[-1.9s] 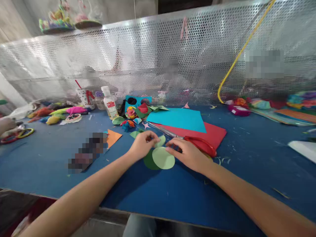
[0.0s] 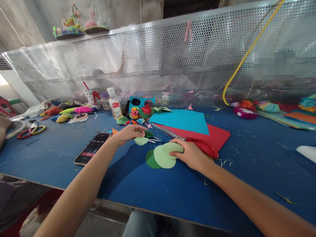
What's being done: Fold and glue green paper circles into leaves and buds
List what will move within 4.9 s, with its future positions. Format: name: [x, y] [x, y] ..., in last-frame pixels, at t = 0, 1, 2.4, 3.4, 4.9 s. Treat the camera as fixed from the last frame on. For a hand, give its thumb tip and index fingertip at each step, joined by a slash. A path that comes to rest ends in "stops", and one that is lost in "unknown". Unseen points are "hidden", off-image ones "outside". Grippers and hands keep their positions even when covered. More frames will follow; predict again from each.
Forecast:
light green paper circle: [172, 150] [171, 150] [170, 144] [169, 142] [173, 135]
left hand: [146, 135]/[148, 130] [169, 147]/[168, 147] [169, 148]/[167, 149] [167, 147]/[168, 142] [163, 155]/[165, 147]
right hand: [171, 152]/[168, 144] [171, 146]/[167, 145] [171, 143]/[171, 137] [170, 144]/[170, 137] [177, 135]/[174, 131]

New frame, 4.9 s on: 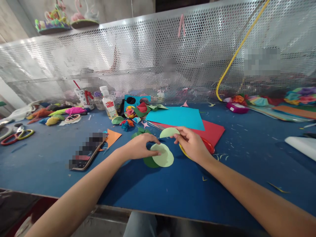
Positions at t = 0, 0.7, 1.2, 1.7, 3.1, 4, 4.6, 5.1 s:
light green paper circle: [160, 154] [160, 153] [148, 136] hidden [155, 198] stops
light green paper circle: [159, 152] [159, 152] [147, 138] hidden hidden hidden hidden [145, 154]
left hand: [161, 155]/[162, 146] [160, 158]/[164, 147] [149, 139]/[150, 136] [168, 171]/[167, 149] [165, 182]/[175, 152] [148, 154]/[158, 155] [161, 155]/[172, 153] outside/[178, 201]
right hand: [174, 134]/[171, 130] [174, 132]/[171, 129] [175, 131]/[172, 133] [174, 131]/[172, 133] [177, 130]/[175, 133] [178, 130]/[174, 134] [175, 134]/[171, 137] [175, 134]/[170, 137]

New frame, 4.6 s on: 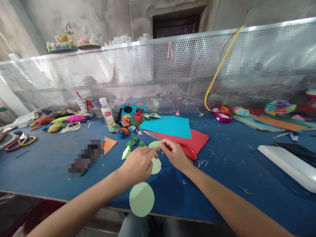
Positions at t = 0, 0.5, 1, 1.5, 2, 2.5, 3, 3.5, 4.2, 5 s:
light green paper circle: [142, 199] [142, 198] [127, 164] [145, 167] stops
left hand: [147, 161]/[157, 160] [143, 235]/[159, 200] [119, 175]/[130, 167] [135, 145]/[137, 146] [149, 144]/[150, 142] [148, 143]/[152, 142] [150, 146]/[152, 144] [150, 147]/[151, 145] [154, 150]/[153, 145] [152, 148]/[152, 144]
right hand: [160, 144]/[158, 146] [160, 144]/[157, 146] [161, 141]/[159, 145] [159, 142]/[158, 144] [154, 152]/[155, 139] [157, 147]/[155, 140] [157, 150]/[156, 149] [152, 151]/[152, 154] [155, 149]/[157, 141] [157, 147]/[158, 144]

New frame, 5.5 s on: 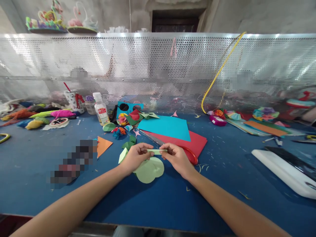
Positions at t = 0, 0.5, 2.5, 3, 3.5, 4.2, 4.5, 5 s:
light green paper circle: [157, 152] [156, 155] [161, 147] [161, 147] [160, 149] [157, 147] [156, 148] [152, 157]
right hand: [160, 151]/[160, 150] [157, 157]/[157, 152] [162, 149]/[164, 144] [162, 148]/[165, 143] [162, 149]/[163, 145] [158, 158]/[159, 143] [157, 158]/[155, 151] [160, 162]/[155, 164]

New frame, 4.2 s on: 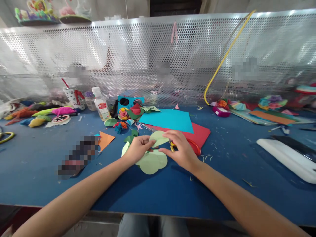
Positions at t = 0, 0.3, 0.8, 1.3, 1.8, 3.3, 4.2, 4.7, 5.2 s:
light green paper circle: [159, 138] [158, 139] [154, 148] [156, 142] [159, 145] [159, 146] [159, 143] [154, 142] [155, 146]
left hand: [158, 141]/[160, 142] [159, 143]/[160, 139] [159, 144]/[159, 139] [158, 143]/[160, 140] [160, 147]/[161, 148] [162, 152]/[158, 146] [155, 140]/[158, 140] [151, 137]/[153, 137] [152, 136]/[153, 135]
right hand: [160, 149]/[161, 135] [160, 149]/[157, 143] [162, 153]/[158, 155] [163, 144]/[165, 145] [162, 145]/[160, 143] [160, 148]/[160, 143] [167, 137]/[162, 135] [163, 146]/[162, 146] [163, 150]/[160, 151]

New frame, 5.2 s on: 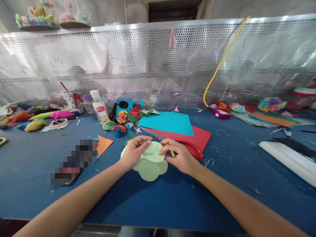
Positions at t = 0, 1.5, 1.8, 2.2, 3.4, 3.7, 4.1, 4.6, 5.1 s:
light green paper circle: [155, 151] [157, 145] [157, 145] [156, 147] [158, 147] stops
left hand: [152, 141]/[153, 140] [154, 144]/[148, 145] [154, 147]/[155, 142] [156, 148]/[157, 142] [157, 150]/[157, 143] [158, 151]/[159, 145] [158, 151]/[160, 144] [158, 150]/[160, 144] [158, 150]/[158, 144]
right hand: [163, 155]/[160, 156] [163, 146]/[164, 141] [164, 146]/[164, 148] [165, 149]/[163, 150] [164, 149]/[165, 155] [164, 147]/[171, 156] [164, 147]/[172, 156] [163, 146]/[161, 148] [163, 147]/[161, 149]

